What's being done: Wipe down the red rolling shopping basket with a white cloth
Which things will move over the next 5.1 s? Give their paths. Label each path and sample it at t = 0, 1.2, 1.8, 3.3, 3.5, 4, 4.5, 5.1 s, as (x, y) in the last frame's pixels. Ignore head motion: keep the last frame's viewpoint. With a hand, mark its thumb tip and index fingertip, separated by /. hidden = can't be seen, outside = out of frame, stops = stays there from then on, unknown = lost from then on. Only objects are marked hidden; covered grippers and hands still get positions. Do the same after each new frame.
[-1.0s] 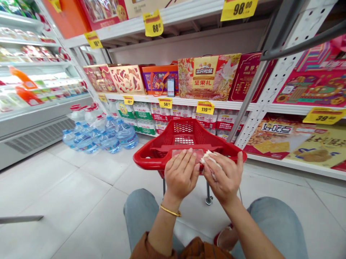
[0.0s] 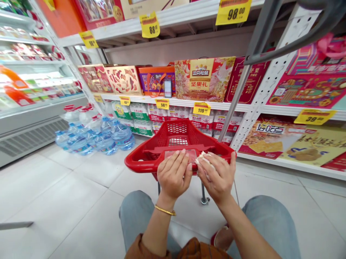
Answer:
red rolling shopping basket: (178, 142) (173, 144) (172, 146) (179, 146) (178, 146) (178, 146) (180, 145) (183, 145)
white cloth: (202, 159) (209, 164) (199, 170) (204, 168) (200, 173) (212, 168) (206, 171) (205, 167)
left hand: (189, 165)/(191, 155) (171, 166)/(176, 157) (160, 164)/(166, 157) (194, 170)/(198, 162) (194, 172)/(198, 164) (193, 172)/(198, 166) (191, 175)/(196, 170) (183, 175)/(189, 172)
right hand: (200, 164)/(199, 161) (211, 165)/(206, 160) (199, 171)/(197, 166) (207, 169)/(203, 162) (203, 173)/(199, 167) (215, 163)/(208, 161) (208, 176)/(204, 171) (209, 172)/(203, 169)

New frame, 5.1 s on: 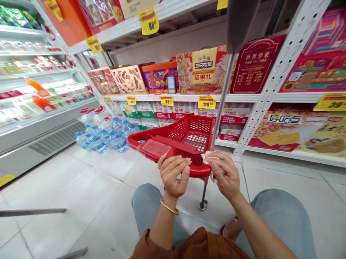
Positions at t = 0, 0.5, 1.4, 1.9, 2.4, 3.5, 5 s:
red rolling shopping basket: (186, 139) (190, 140) (195, 141) (197, 141) (200, 139) (206, 138) (197, 139)
white cloth: (208, 160) (202, 164) (204, 161) (199, 161) (205, 159) (194, 164) (199, 163)
left hand: (186, 167)/(192, 164) (182, 166)/(186, 156) (197, 169)/(202, 162) (197, 169)/(201, 164) (194, 167)/(199, 164) (204, 184)/(190, 151) (206, 169)/(198, 156)
right hand: (212, 164)/(206, 161) (204, 170)/(201, 163) (206, 168)/(205, 162) (205, 171)/(202, 161) (204, 170)/(206, 162) (202, 172)/(193, 152) (202, 154)/(203, 155)

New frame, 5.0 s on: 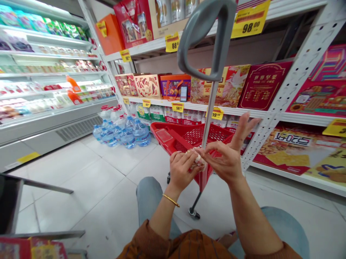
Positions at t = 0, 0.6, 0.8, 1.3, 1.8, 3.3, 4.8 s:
red rolling shopping basket: (199, 142) (199, 142) (201, 138) (202, 135) (203, 137) (215, 137) (218, 138)
white cloth: (198, 158) (196, 157) (206, 159) (202, 151) (196, 156) (200, 131) (191, 146)
left hand: (203, 166)/(198, 155) (193, 166)/(192, 146) (196, 155)/(195, 143) (201, 153)/(200, 151) (192, 154)/(193, 151) (188, 124)/(199, 105) (185, 122)/(197, 111)
right hand: (200, 148)/(201, 150) (195, 168)/(196, 158) (204, 163)/(209, 156) (202, 161)/(202, 153) (198, 163)/(198, 154) (198, 140)/(202, 127) (189, 155)/(189, 145)

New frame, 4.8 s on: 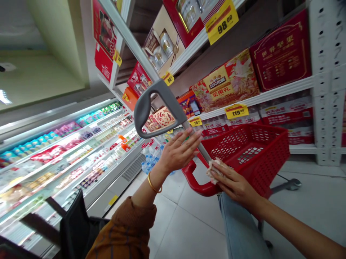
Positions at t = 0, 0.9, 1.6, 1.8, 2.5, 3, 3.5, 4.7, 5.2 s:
red rolling shopping basket: (238, 156) (241, 157) (241, 158) (241, 158) (240, 156) (241, 157) (245, 156) (250, 164) (250, 164)
white cloth: (215, 170) (217, 173) (219, 175) (228, 178) (230, 177) (241, 191) (238, 184) (248, 203) (246, 195)
left hand: (196, 151)/(201, 138) (196, 151)/(208, 145) (217, 167)/(222, 154) (219, 170)/(226, 157) (222, 178)/(229, 166) (225, 180)/(229, 167) (230, 177)/(227, 166) (232, 186)/(229, 174) (240, 198)/(246, 186)
right hand: (219, 181)/(211, 173) (220, 180)/(213, 169) (225, 184)/(217, 177) (234, 191)/(223, 183) (233, 191)/(226, 183) (245, 203)/(238, 192) (238, 196)/(238, 184) (249, 214)/(246, 203) (244, 205)/(244, 195)

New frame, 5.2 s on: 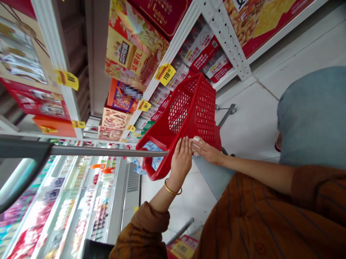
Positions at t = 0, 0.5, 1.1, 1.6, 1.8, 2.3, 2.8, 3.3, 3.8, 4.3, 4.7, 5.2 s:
white cloth: (196, 145) (205, 147) (205, 144) (210, 145) (212, 145) (210, 142) (214, 144) (217, 143) (217, 130) (216, 133) (216, 139) (212, 124)
left hand: (190, 152)/(191, 140) (190, 152)/(192, 140) (198, 150)/(200, 141) (198, 150)/(200, 142) (200, 150)/(204, 141) (205, 148)/(207, 138) (205, 148)/(207, 138) (208, 146)/(209, 137) (211, 136)/(212, 126) (210, 137)/(209, 128) stops
right hand: (199, 152)/(192, 147) (210, 153)/(201, 150) (210, 150)/(201, 145) (214, 151)/(206, 147) (215, 151)/(208, 146) (213, 149)/(208, 141) (217, 150)/(211, 143) (216, 151)/(214, 139) (218, 133)/(218, 124) (216, 138)/(214, 128) (217, 141)/(211, 134) (212, 131)/(210, 120)

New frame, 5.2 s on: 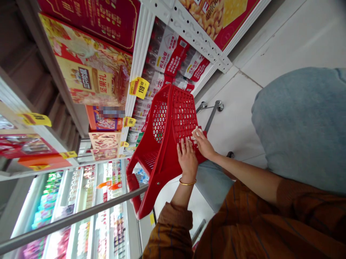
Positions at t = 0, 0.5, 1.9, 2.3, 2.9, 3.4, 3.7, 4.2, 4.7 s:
white cloth: (196, 134) (195, 141) (191, 143) (184, 134) (184, 134) (185, 147) (177, 132) (179, 143) (171, 132)
left hand: (193, 151)/(191, 140) (189, 151)/(188, 141) (183, 151)/(182, 140) (181, 151)/(180, 139) (178, 153)/(177, 140) (178, 153)/(176, 140) (177, 153)/(169, 140) (174, 153)/(167, 141) (164, 155)/(157, 144)
right hand: (197, 140)/(192, 131) (198, 150)/(190, 142) (195, 152)/(186, 145) (186, 141)/(182, 131) (183, 142)/(179, 135) (185, 155)/(180, 149) (177, 140)/(171, 132) (181, 151)/(174, 145) (172, 141)/(166, 131)

